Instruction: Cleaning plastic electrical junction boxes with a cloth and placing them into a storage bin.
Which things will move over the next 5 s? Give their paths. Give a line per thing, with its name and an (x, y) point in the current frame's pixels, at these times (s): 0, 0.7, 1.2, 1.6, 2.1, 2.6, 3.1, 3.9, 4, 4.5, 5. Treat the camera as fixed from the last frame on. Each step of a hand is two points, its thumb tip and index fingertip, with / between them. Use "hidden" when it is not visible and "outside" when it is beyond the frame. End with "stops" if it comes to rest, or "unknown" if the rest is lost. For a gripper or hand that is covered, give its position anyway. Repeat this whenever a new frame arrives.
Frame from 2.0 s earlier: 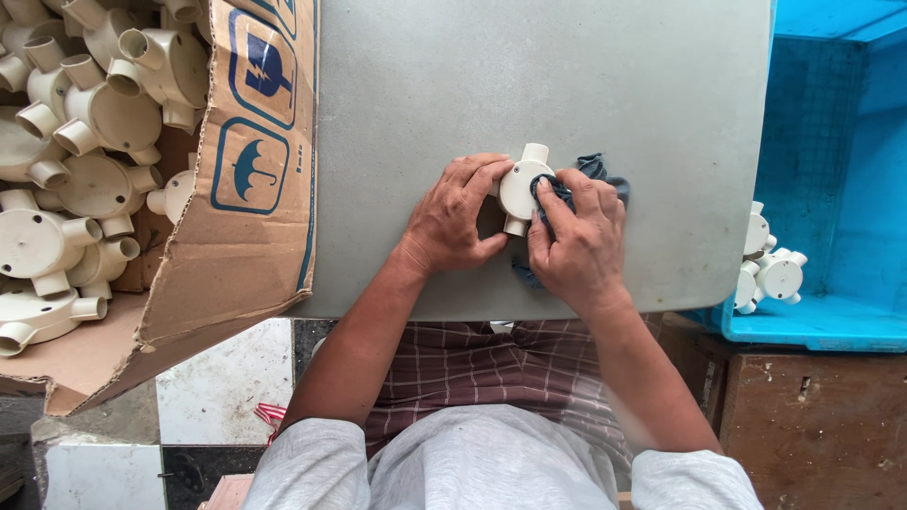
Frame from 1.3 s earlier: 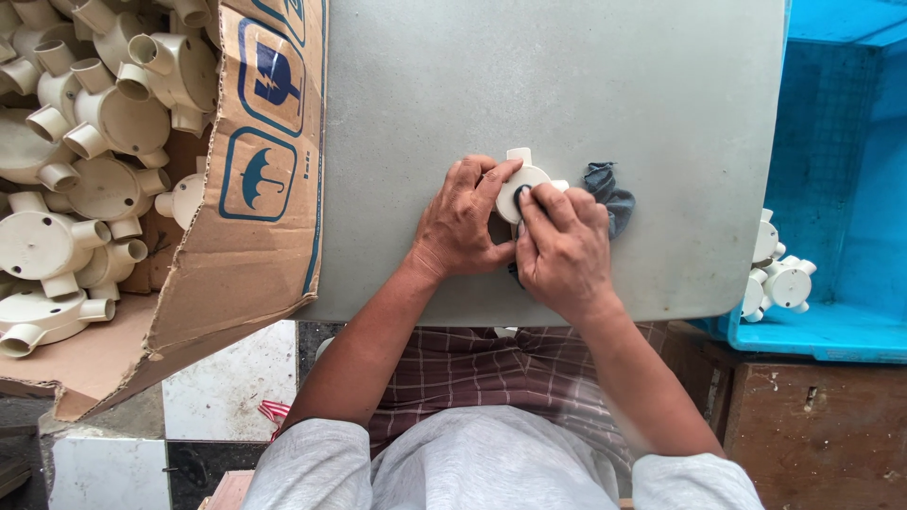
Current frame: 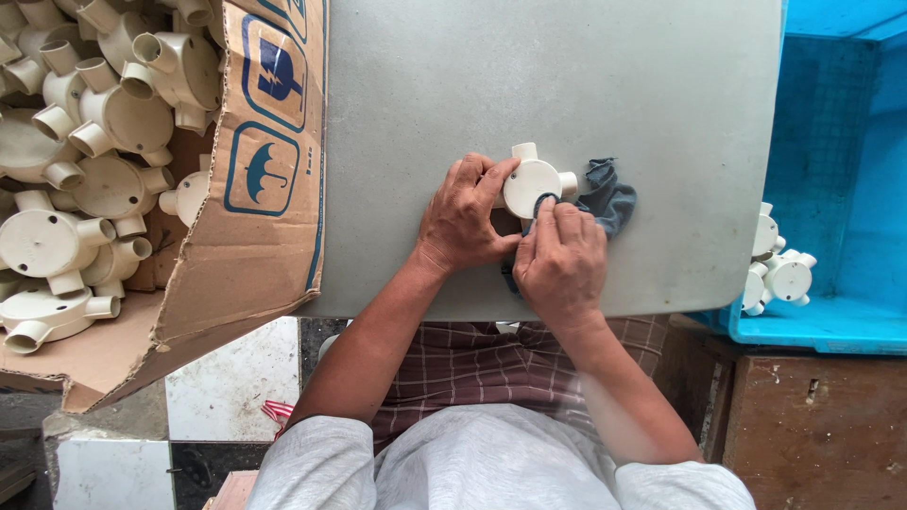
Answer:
white four-way junction box: (533, 188) (504, 191) (673, 248) (845, 312) (870, 338) (831, 343) (779, 349) (707, 345) (708, 346) (700, 345) (806, 367)
blue cloth rag: (598, 207) (560, 234) (572, 223) stops
left hand: (529, 235)/(514, 163) (499, 239)/(484, 154) (594, 280)/(634, 193) (717, 326)/(776, 224) (730, 342)/(782, 242) (704, 346)/(737, 243) (666, 350)/(685, 247) (622, 351)/(614, 243) (622, 353)/(613, 244) (620, 352)/(611, 246) (690, 367)/(706, 261)
right hand: (536, 225)/(544, 200) (536, 234)/(563, 166) (656, 263)/(684, 224) (766, 310)/(809, 278) (783, 328)/(825, 295) (756, 328)/(796, 293) (722, 333)/(754, 297) (670, 325)/(698, 288) (668, 326)/(698, 288) (664, 324)/(694, 288) (748, 355)/(776, 327)

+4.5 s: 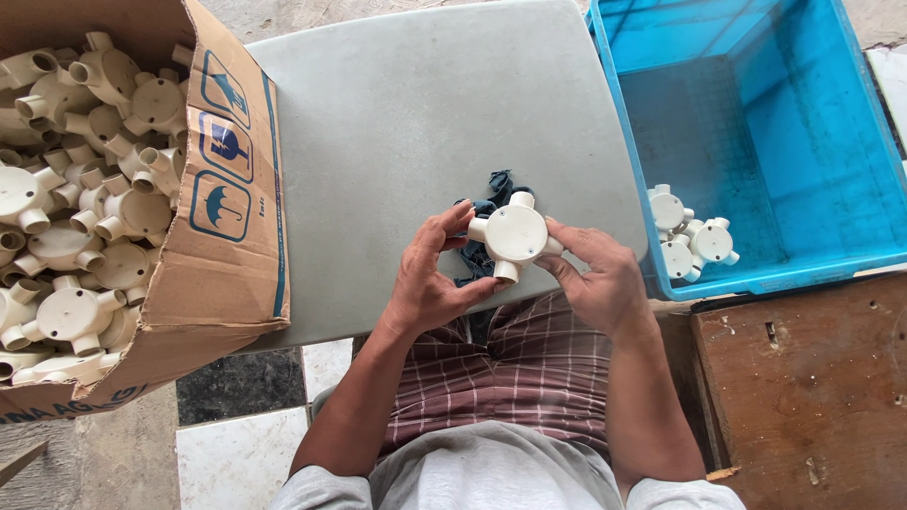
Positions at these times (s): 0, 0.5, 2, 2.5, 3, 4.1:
white four-way junction box: (514, 234) (603, 236) (743, 232) (710, 243) (716, 241) (673, 217)
left hand: (505, 284)/(467, 201) (567, 286)/(544, 199) (723, 234)/(722, 218) (678, 246)/(683, 238) (683, 241)/(683, 237) (497, 197)/(498, 165)
right hand: (537, 258)/(546, 222) (611, 267)/(621, 238) (736, 272)/(744, 262) (705, 275)/(712, 274) (712, 265)/(720, 259) (535, 202)/(543, 154)

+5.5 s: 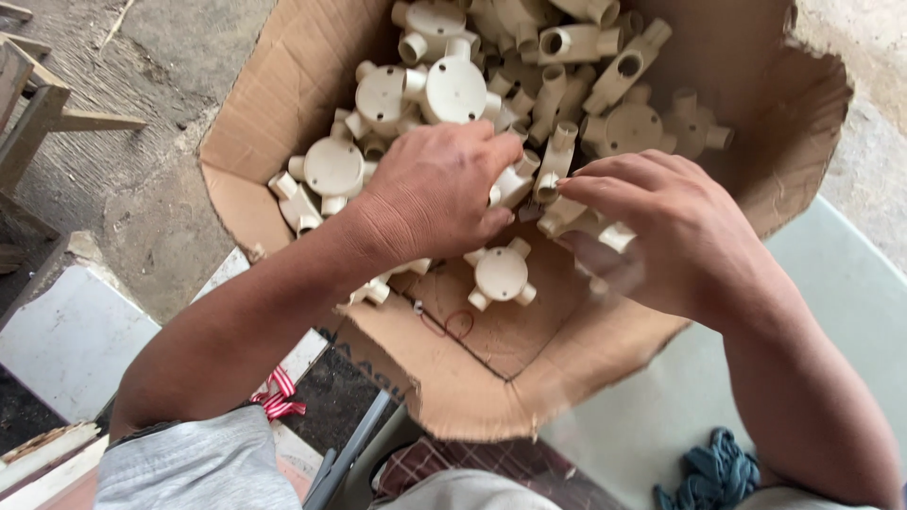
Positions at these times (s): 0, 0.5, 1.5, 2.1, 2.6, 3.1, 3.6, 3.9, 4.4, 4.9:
white four-way junction box: hidden (510, 167) (528, 180) (551, 180) (631, 263) outside outside outside (796, 417) (799, 412)
left hand: (513, 205)/(502, 167) (480, 187)/(489, 184) (483, 181)/(473, 168) (510, 226)/(513, 150) (582, 346)/(625, 207) outside/(841, 493) outside outside (773, 467)/(847, 392) (772, 456)/(832, 384)
right hand: (561, 240)/(556, 190) (552, 240)/(536, 167) (557, 219)/(553, 146) (587, 205)/(573, 152) (647, 297)/(661, 236) outside/(853, 509) outside outside (791, 438)/(825, 409) (804, 463)/(831, 435)

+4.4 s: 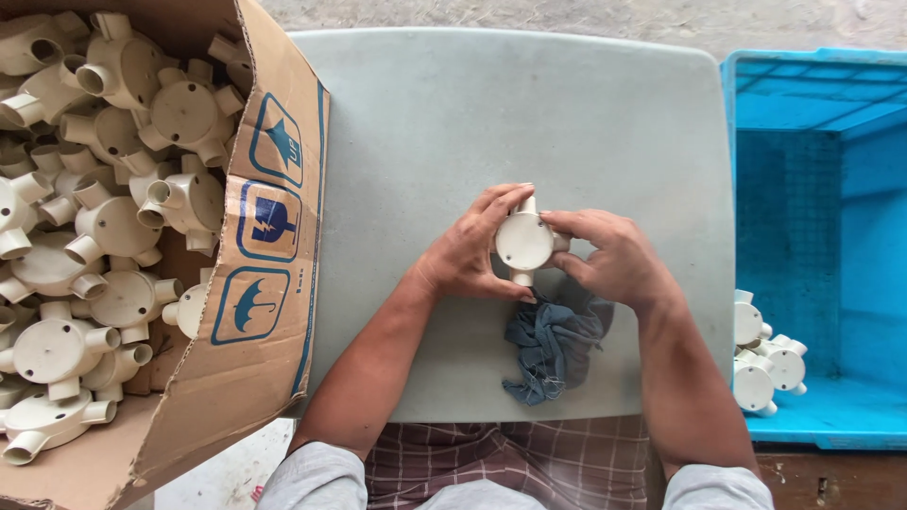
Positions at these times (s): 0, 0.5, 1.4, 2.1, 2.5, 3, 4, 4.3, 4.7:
blue cloth rag: (553, 344) (553, 344) (548, 324) (548, 324) (550, 315) (549, 324) stops
white four-way junction box: (523, 241) (530, 233) (520, 208) (524, 211) (528, 220) (522, 210) (517, 201) (517, 197) (510, 196)
left hand: (531, 302)/(535, 188) (537, 290)/(537, 187) (516, 254)/(516, 163) (529, 268)/(524, 162) (535, 270)/(525, 164) (529, 263)/(520, 169) (529, 249)/(515, 163) (533, 256)/(515, 161) (528, 245)/(504, 158)
right hand: (547, 260)/(541, 214) (567, 275)/(586, 228) (508, 241)/(497, 217) (517, 218)/(517, 205) (546, 189)/(545, 186) (509, 232)/(499, 220) (502, 230)/(500, 209) (498, 232)/(497, 200) (500, 238)/(507, 219)

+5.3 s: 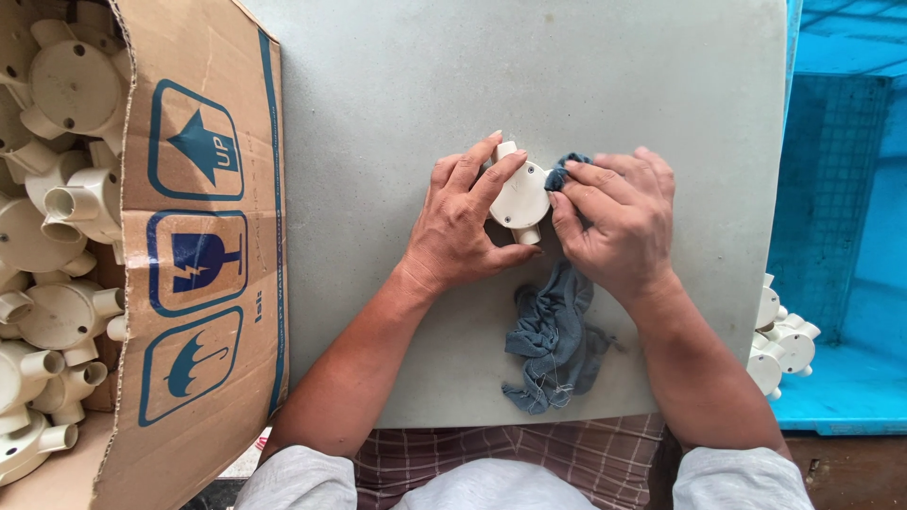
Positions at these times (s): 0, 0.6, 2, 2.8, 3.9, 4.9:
white four-way junction box: (519, 195) (521, 192) (529, 187) (523, 198) (540, 183) (528, 191)
right hand: (553, 193)/(562, 191) (519, 230)/(525, 228) (530, 225)/(533, 223) (542, 205)/(549, 211) (553, 203)/(558, 207) (529, 213)/(534, 214)

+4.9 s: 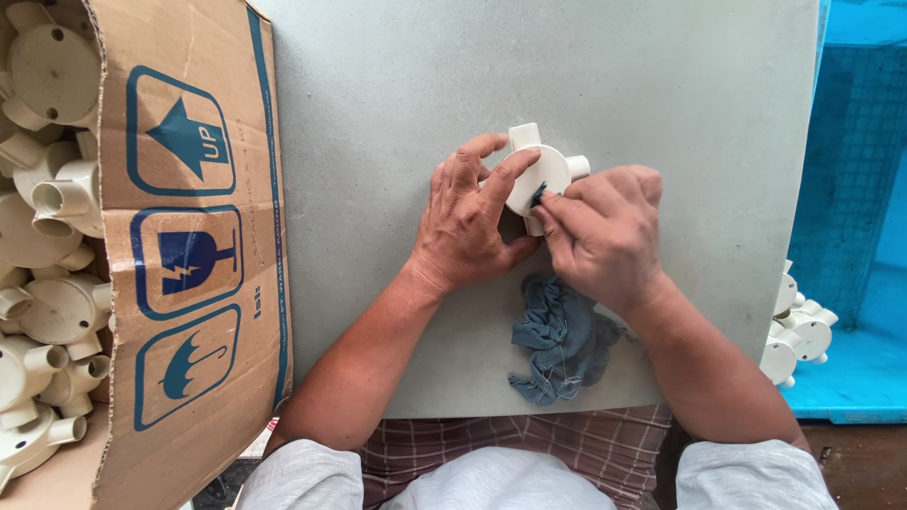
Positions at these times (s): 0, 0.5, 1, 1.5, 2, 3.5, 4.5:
left hand: (532, 235)/(536, 153) (534, 222)/(525, 167) (539, 220)/(534, 151) (535, 229)/(536, 149) (531, 235)/(528, 148) (534, 211)/(525, 137) (526, 207)/(519, 133)
right hand: (537, 203)/(541, 204) (555, 186)/(564, 187) (555, 187)/(559, 197) (530, 208)/(536, 212) (537, 198)/(546, 202) (542, 207)/(546, 207) (572, 203)/(573, 205)

